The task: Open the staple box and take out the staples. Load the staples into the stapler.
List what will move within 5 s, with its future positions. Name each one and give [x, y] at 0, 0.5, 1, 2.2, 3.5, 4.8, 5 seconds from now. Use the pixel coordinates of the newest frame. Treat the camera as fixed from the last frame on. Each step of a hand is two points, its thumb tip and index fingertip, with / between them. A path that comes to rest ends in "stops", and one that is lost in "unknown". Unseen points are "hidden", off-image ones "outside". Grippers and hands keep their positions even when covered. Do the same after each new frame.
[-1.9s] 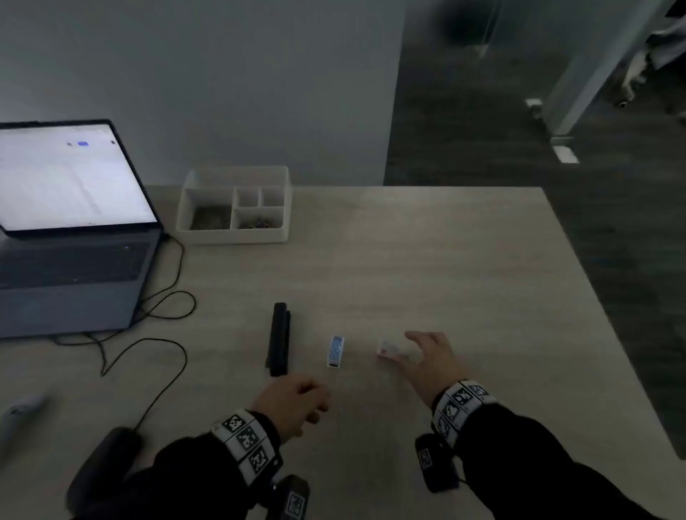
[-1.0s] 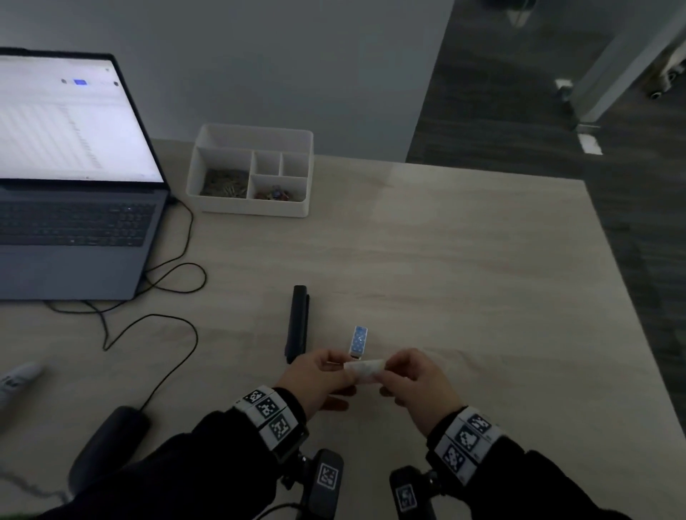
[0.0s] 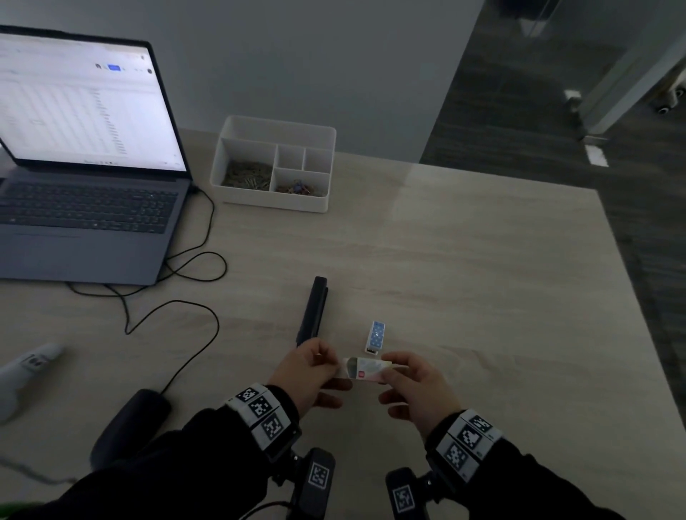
small white staple box: [372, 370] [380, 370] [392, 377] [432, 378] [446, 383] stops
blue and white mini stapler: [375, 337] [375, 337] [375, 337] [375, 337] [359, 353] [340, 345] [340, 344]
strip of metal staples: hidden hidden hidden [348, 368] hidden [357, 382] [357, 382]
left hand: [335, 365]/[335, 361] [344, 354]/[346, 360] [372, 373]/[363, 369] [359, 372]/[353, 366] [351, 347]/[362, 360] [342, 344]/[354, 367] [342, 345]/[353, 368]
right hand: [384, 372]/[380, 359] [393, 371]/[389, 362] [403, 377]/[400, 367] [447, 380]/[441, 371] [357, 362]/[355, 344] [362, 383]/[354, 372] [362, 385]/[350, 371]

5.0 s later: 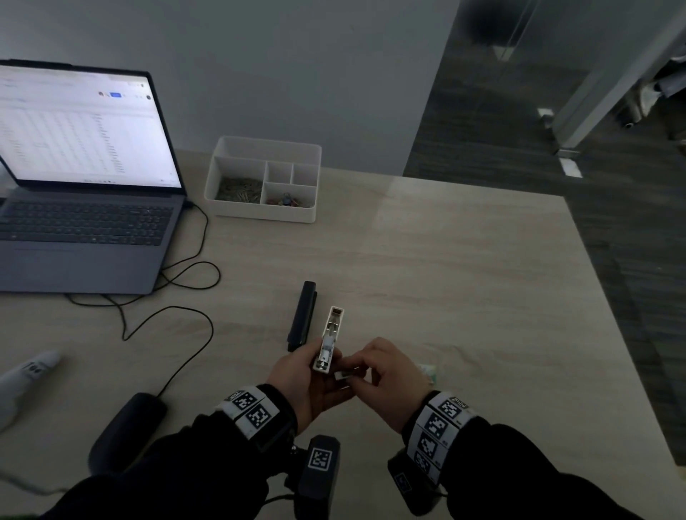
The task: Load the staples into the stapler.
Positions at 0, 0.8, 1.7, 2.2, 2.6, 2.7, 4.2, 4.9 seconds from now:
blue and white mini stapler: [328, 341] [333, 342] [333, 344] [336, 343] [345, 344] [347, 345] [353, 348] [348, 360]
left hand: [329, 339]/[340, 360] [334, 341]/[346, 360] [333, 342]/[344, 362] [333, 341]/[346, 360] [338, 338]/[360, 357] [338, 339]/[363, 357] [346, 341]/[368, 368] [348, 333]/[364, 363]
right hand: [349, 376]/[337, 364] [354, 372]/[343, 366] [349, 385]/[333, 375] [348, 378]/[351, 364] [354, 340]/[364, 342] [356, 339]/[358, 342] [377, 311]/[365, 307] [338, 370]/[349, 347]

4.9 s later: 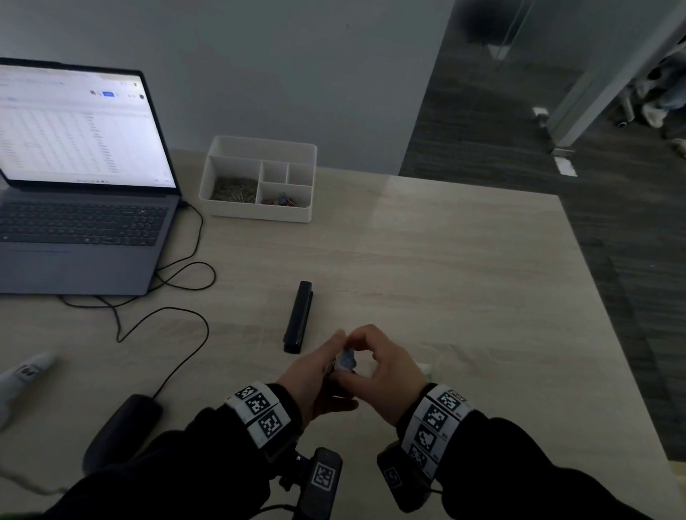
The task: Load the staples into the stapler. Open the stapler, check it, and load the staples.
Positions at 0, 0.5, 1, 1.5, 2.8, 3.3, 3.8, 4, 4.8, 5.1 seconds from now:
blue and white mini stapler: [344, 360] [351, 348] [372, 344] stops
long black stapler: [298, 317] [298, 317] [298, 317] [298, 317] [351, 335] [362, 339] [379, 346] [365, 332] [329, 321] [331, 321]
left hand: [344, 333]/[360, 363] [357, 348]/[361, 378] [308, 341]/[318, 366] [268, 345]/[276, 357] [347, 345]/[363, 364] [353, 347]/[362, 371] [359, 357]/[371, 378] [350, 344]/[369, 356] [328, 336]/[345, 338] [327, 339]/[343, 343]
right hand: [334, 370]/[345, 347] [344, 372]/[344, 333] [366, 353]/[372, 332] [295, 336]/[292, 314] [361, 338]/[356, 320] [437, 291]/[414, 310] [432, 307]/[435, 292] [416, 316]/[420, 307] [325, 375]/[336, 374] [345, 369]/[346, 368]

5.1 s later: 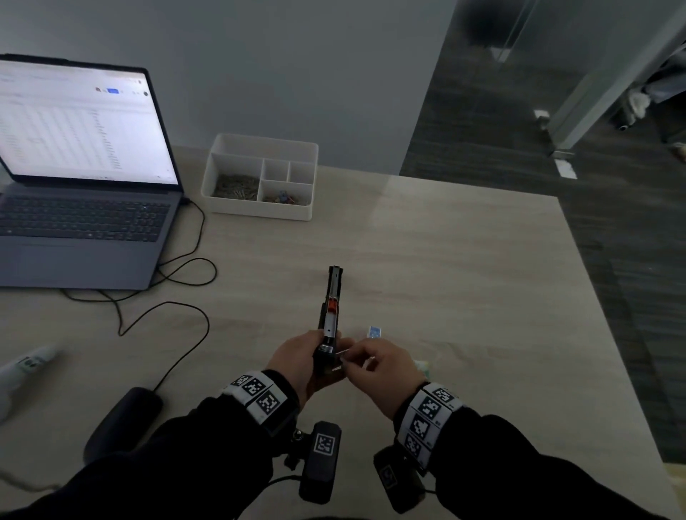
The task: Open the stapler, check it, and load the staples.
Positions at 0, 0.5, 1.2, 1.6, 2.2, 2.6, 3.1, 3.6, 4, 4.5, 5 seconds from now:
long black stapler: [330, 317] [347, 321] [352, 322] [353, 323] [352, 327] [354, 330] [354, 331] [355, 328] [353, 311] [339, 294] [337, 295]
strip of metal staples: [340, 357] [362, 322] [358, 322] [365, 317] [361, 328] [358, 335] [355, 345] hidden hidden hidden hidden
left hand: [326, 334]/[342, 338] [333, 338]/[350, 344] [338, 343]/[357, 347] [339, 343]/[356, 349] [342, 346]/[359, 352] [344, 349]/[361, 354] [343, 350]/[362, 355] [343, 349]/[362, 353] [342, 334]/[360, 336] [339, 322]/[357, 323] [337, 321]/[355, 321]
right hand: [343, 364]/[344, 363] [362, 322]/[361, 315] [361, 318]/[362, 319] [365, 323]/[365, 309] [356, 328]/[347, 280] [360, 328]/[338, 285] [360, 330]/[337, 301] [355, 332]/[342, 297] [377, 310]/[370, 296] [336, 358]/[335, 333] [346, 354]/[344, 342]

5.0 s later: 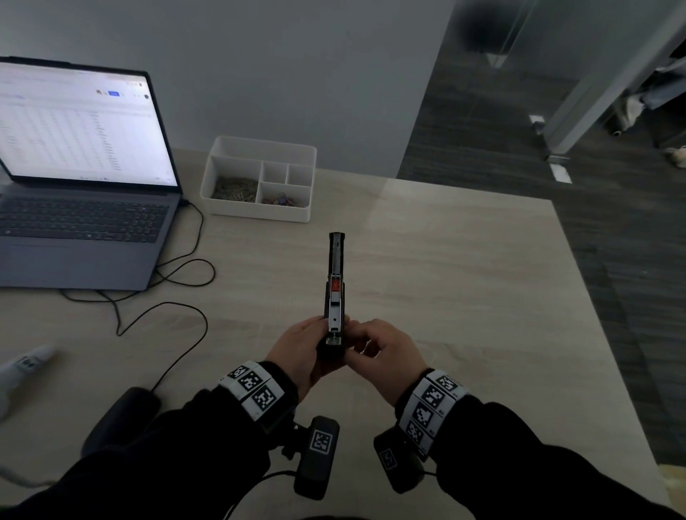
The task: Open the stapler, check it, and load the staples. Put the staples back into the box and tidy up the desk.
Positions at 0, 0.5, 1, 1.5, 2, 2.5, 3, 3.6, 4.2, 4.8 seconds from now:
long black stapler: [334, 295] [336, 299] [338, 288] [339, 287] [345, 295] [349, 297] [352, 296] [368, 310] [346, 326] [332, 329]
strip of metal staples: hidden hidden [369, 319] [365, 306] [354, 293] [350, 302] [351, 315] [361, 335] hidden hidden
left hand: [334, 320]/[352, 321] [335, 321]/[352, 323] [332, 321]/[347, 318] [331, 323]/[348, 316] [336, 330]/[353, 326] [339, 332]/[358, 329] [342, 331]/[359, 327] [347, 349]/[367, 347] [342, 326]/[358, 337] [334, 342]/[333, 341]
right hand: [344, 353]/[341, 341] [346, 357]/[340, 349] [372, 322]/[368, 320] [363, 310]/[361, 301] [366, 289]/[353, 288] [358, 294]/[347, 291] [365, 296]/[359, 296] [391, 270]/[383, 262] [361, 345]/[348, 314] [400, 366]/[401, 344]

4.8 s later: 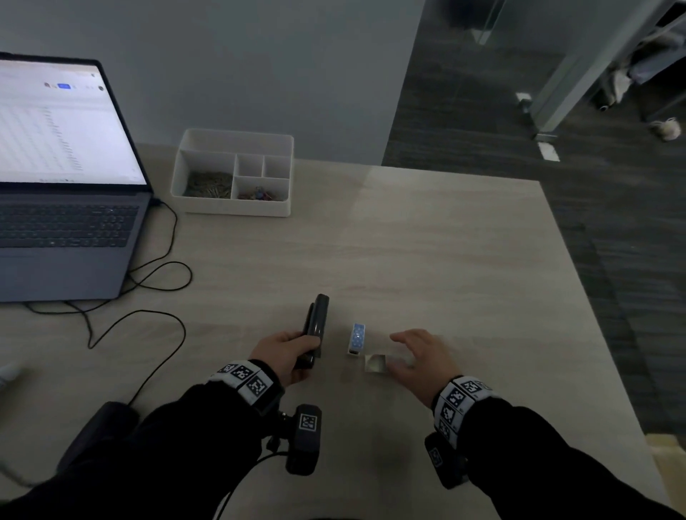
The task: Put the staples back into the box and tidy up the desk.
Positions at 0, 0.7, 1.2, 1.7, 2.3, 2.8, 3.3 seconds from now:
small white staple box: [388, 365] [396, 355] [380, 348] [371, 358] [369, 359] [387, 352] [401, 338]
long black stapler: [315, 329] [324, 314] stops
left hand: [319, 342]/[317, 341] [325, 325]/[323, 335] [343, 348]/[346, 320] [329, 343]/[344, 325] [351, 355]/[345, 343] [330, 337]/[330, 344] [322, 323]/[309, 324]
right hand: [389, 362]/[390, 339] [393, 367]/[388, 353] [374, 358]/[370, 340] [364, 364]/[360, 340] [357, 367]/[353, 344] [379, 360]/[374, 343] [384, 350]/[395, 327]

